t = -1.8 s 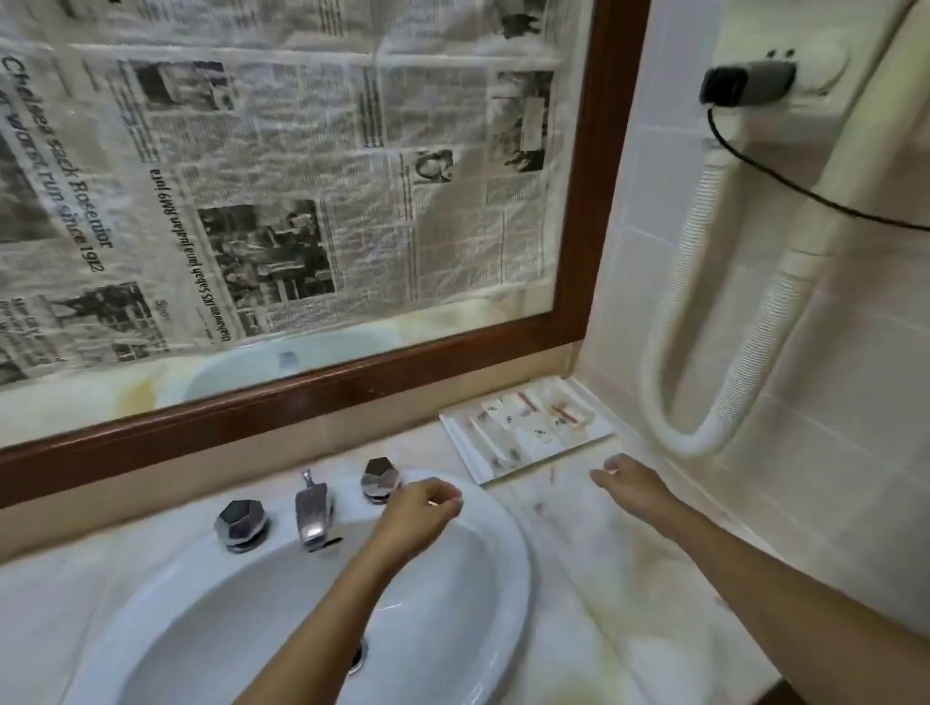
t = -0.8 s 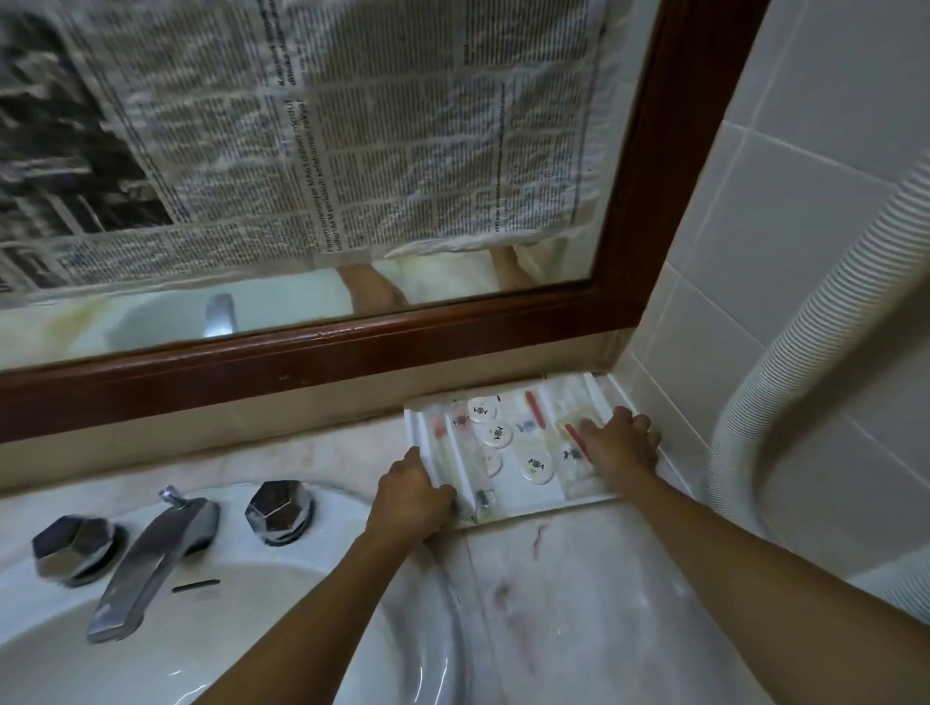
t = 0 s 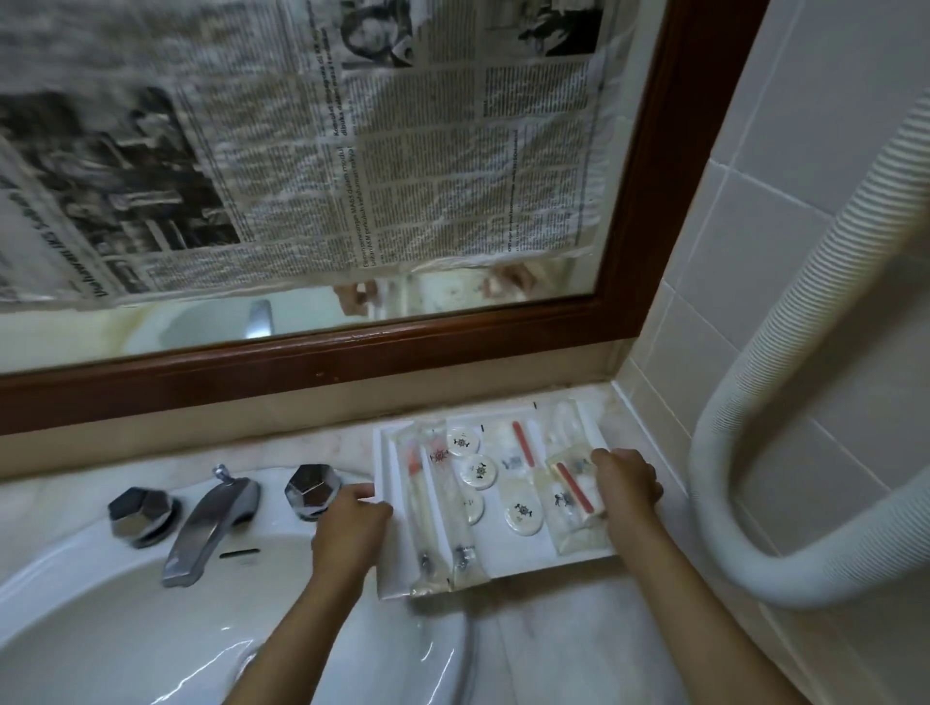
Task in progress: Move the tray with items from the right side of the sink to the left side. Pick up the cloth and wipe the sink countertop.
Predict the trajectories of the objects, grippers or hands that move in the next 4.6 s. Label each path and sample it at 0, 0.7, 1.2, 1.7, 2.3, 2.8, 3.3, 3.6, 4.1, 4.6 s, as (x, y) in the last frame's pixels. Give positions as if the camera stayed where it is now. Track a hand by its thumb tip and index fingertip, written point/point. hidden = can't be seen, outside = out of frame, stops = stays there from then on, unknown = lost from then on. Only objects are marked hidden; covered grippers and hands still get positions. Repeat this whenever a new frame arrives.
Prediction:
white tray of toiletries: (498, 497) outside outside outside outside outside outside outside stops
left hand: (381, 510)/(379, 490) outside unknown
right hand: (596, 455)/(598, 461) outside outside outside outside outside outside outside outside outside

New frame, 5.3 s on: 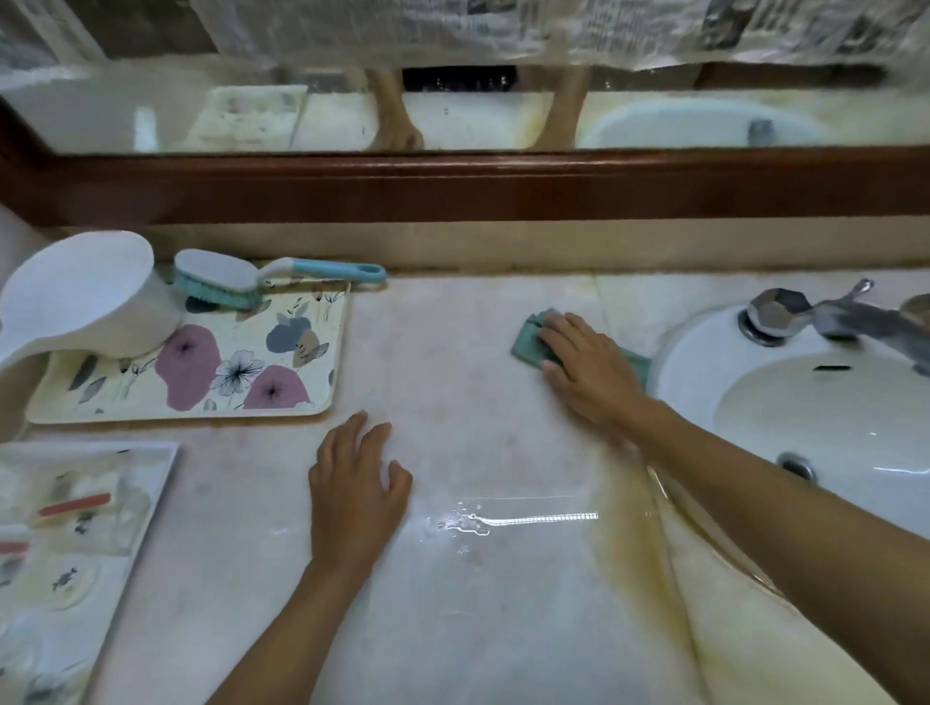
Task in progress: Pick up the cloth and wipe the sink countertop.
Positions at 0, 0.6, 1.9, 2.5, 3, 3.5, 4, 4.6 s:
green cloth: (567, 353) (568, 326) (542, 501) (604, 497) (546, 437) (593, 428) (569, 461) (599, 508)
right hand: (544, 360)/(543, 332) (552, 332)/(557, 298) (519, 527)/(505, 475) (572, 496)/(593, 452) (511, 432)/(532, 394) (561, 428)/(576, 389) (530, 459)/(553, 419) (563, 508)/(582, 461)

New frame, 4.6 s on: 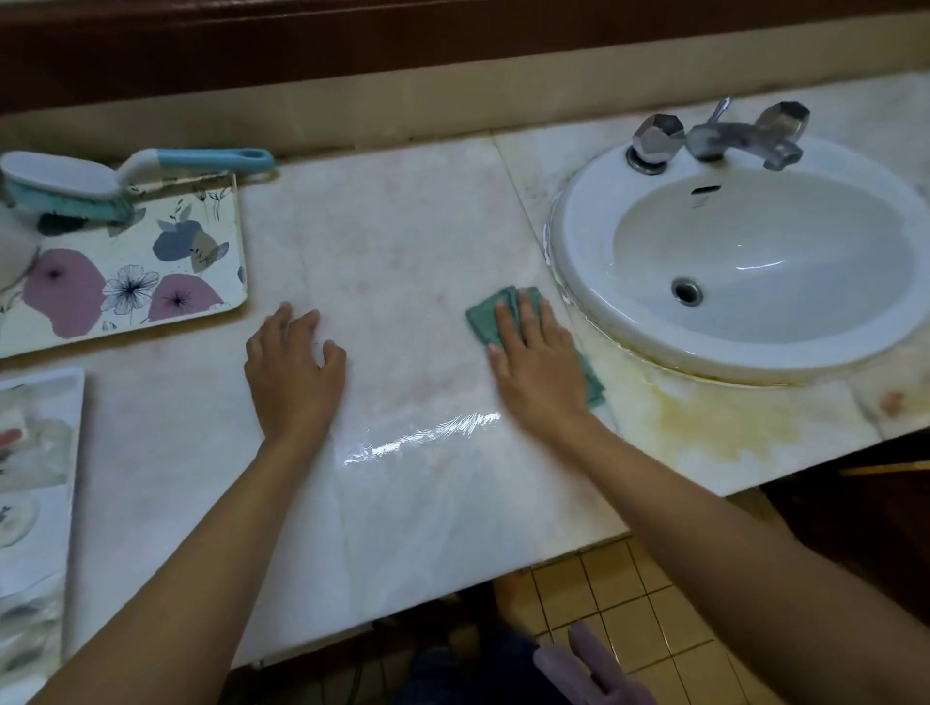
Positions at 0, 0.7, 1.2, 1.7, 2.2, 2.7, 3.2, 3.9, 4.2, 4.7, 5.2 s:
green cloth: (527, 340) (594, 414) (516, 296) (678, 422) (634, 419) (742, 434) (865, 402) outside outside outside outside
left hand: (324, 347)/(311, 320) (441, 378)/(433, 345) (440, 375)/(420, 337) (443, 376)/(422, 338) (436, 378)/(421, 339) (621, 400)/(632, 379) (856, 348)/(864, 335) (847, 334)/(825, 343) outside/(924, 253) outside/(906, 247) outside/(910, 243)
right hand: (495, 343)/(506, 302) (556, 419)/(566, 369) (490, 297)/(504, 262) (646, 420)/(659, 375) (602, 417)/(616, 370) (726, 446)/(731, 408) (852, 417)/(843, 380) outside outside outside outside

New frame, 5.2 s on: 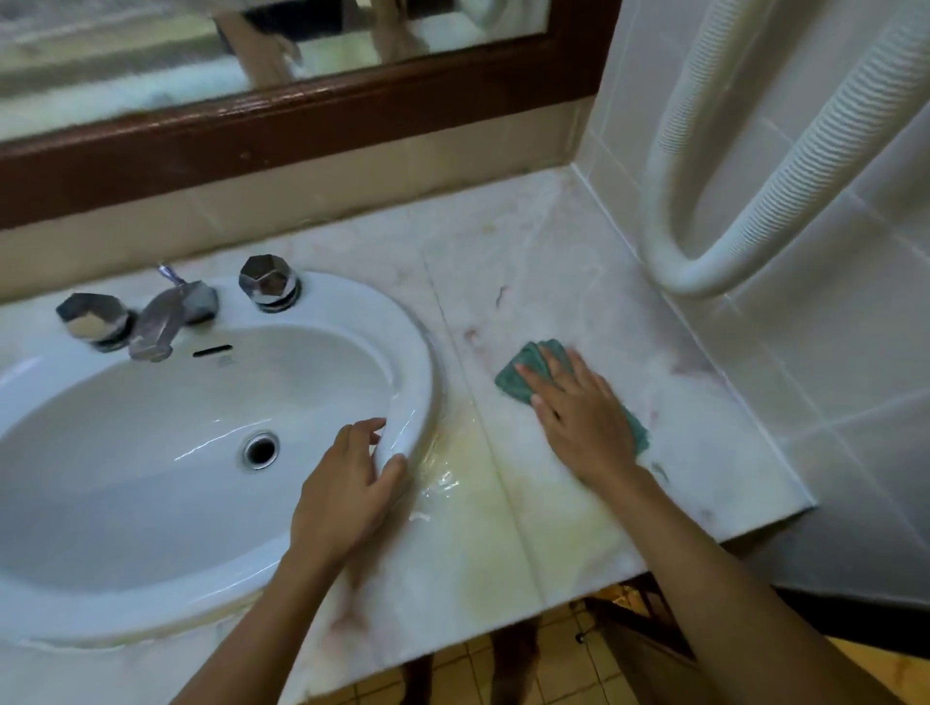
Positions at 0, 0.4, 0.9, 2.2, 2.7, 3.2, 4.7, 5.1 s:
green cloth: (564, 392) (525, 257) (545, 296) (575, 490) (668, 449) (598, 466) (220, 704) (134, 704)
left hand: (398, 455)/(384, 418) (400, 455)/(385, 422) (398, 454)/(383, 423) (398, 455)/(380, 430) (397, 455)/(382, 432) (399, 458)/(383, 433) outside outside
right hand: (540, 398)/(523, 366) (497, 253)/(498, 227) (515, 296)/(516, 268) (566, 471)/(549, 438) (635, 448)/(658, 407) (568, 477)/(575, 427) outside/(200, 685) outside/(121, 677)

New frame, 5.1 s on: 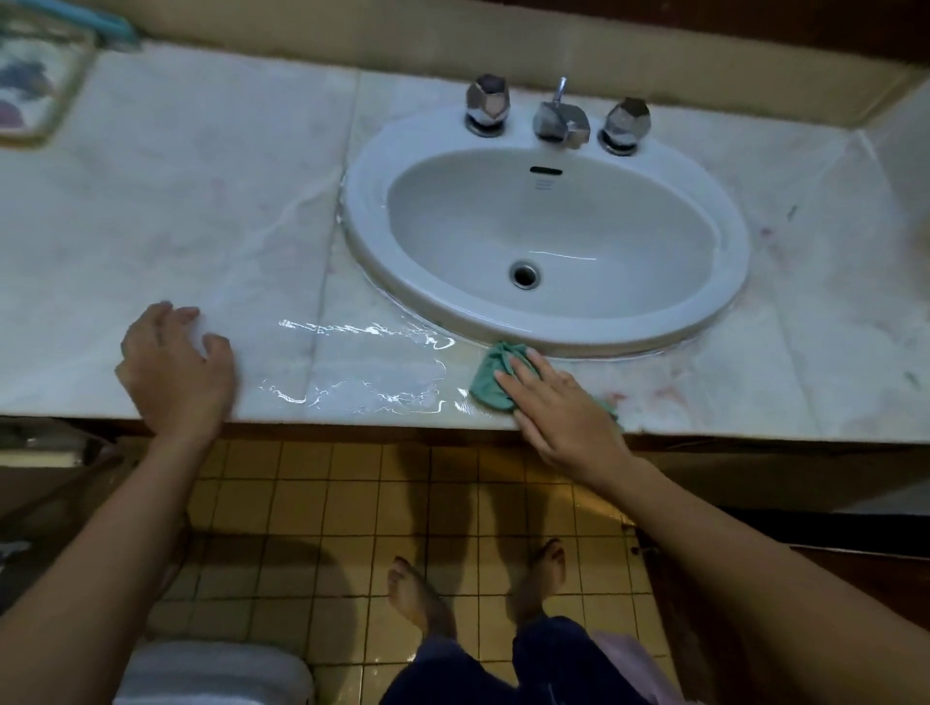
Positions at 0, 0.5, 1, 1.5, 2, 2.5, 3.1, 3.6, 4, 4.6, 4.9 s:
green cloth: (523, 387) (340, 374) (359, 305) (279, 329) (309, 217) (287, 310) (181, 346) (166, 145) (113, 329) (205, 333) (247, 250)
left hand: (207, 338)/(192, 318) (206, 341)/(193, 317) (206, 345)/(194, 321) (193, 349)/(195, 322) (201, 348)/(200, 325) (199, 349)/(175, 314) outside outside outside (98, 241)/(123, 223) (166, 254)/(174, 233)
right hand: (518, 410)/(503, 369) (339, 406)/(312, 370) (343, 319)/(342, 281) (272, 359)/(246, 318) (276, 227)/(300, 195) (274, 341)/(254, 300) (176, 377)/(149, 339) (134, 154)/(159, 125) (111, 366)/(82, 325) (199, 364)/(187, 316) (228, 267)/(237, 224)

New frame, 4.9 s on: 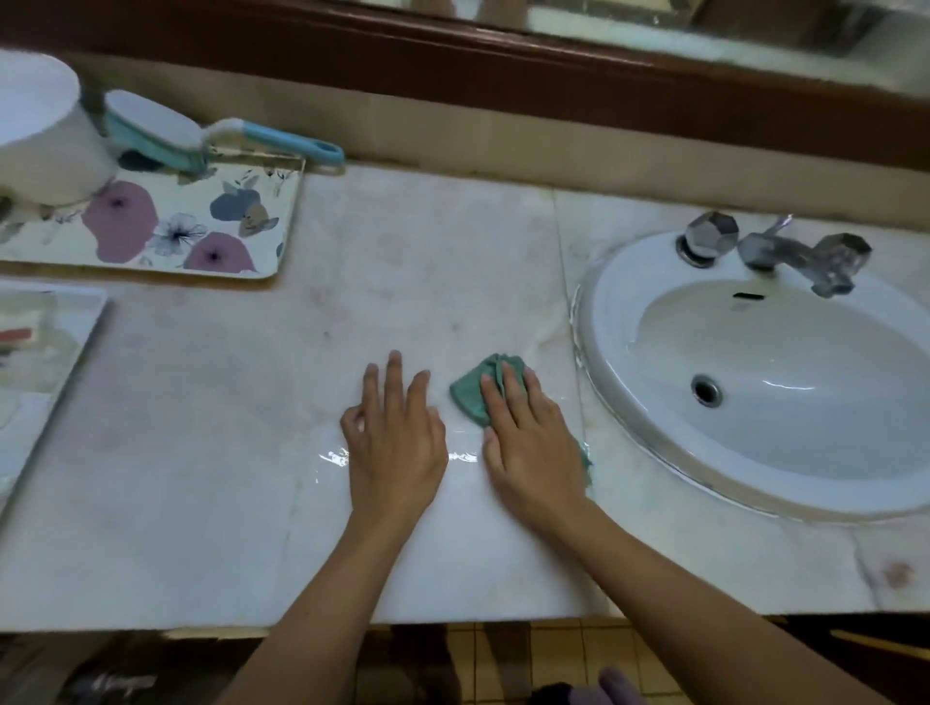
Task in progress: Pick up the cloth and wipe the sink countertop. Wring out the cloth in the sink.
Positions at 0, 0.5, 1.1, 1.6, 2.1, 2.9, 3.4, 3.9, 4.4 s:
green cloth: (509, 407) (568, 401) (857, 568) outside outside outside outside outside outside
left hand: (425, 413)/(415, 380) (424, 415)/(415, 382) (604, 492)/(608, 462) (860, 507)/(851, 481) outside/(911, 441) outside/(925, 461) outside outside (929, 312)/outside
right hand: (492, 428)/(490, 376) (547, 415)/(559, 369) (855, 574)/(859, 533) outside outside outside outside outside outside

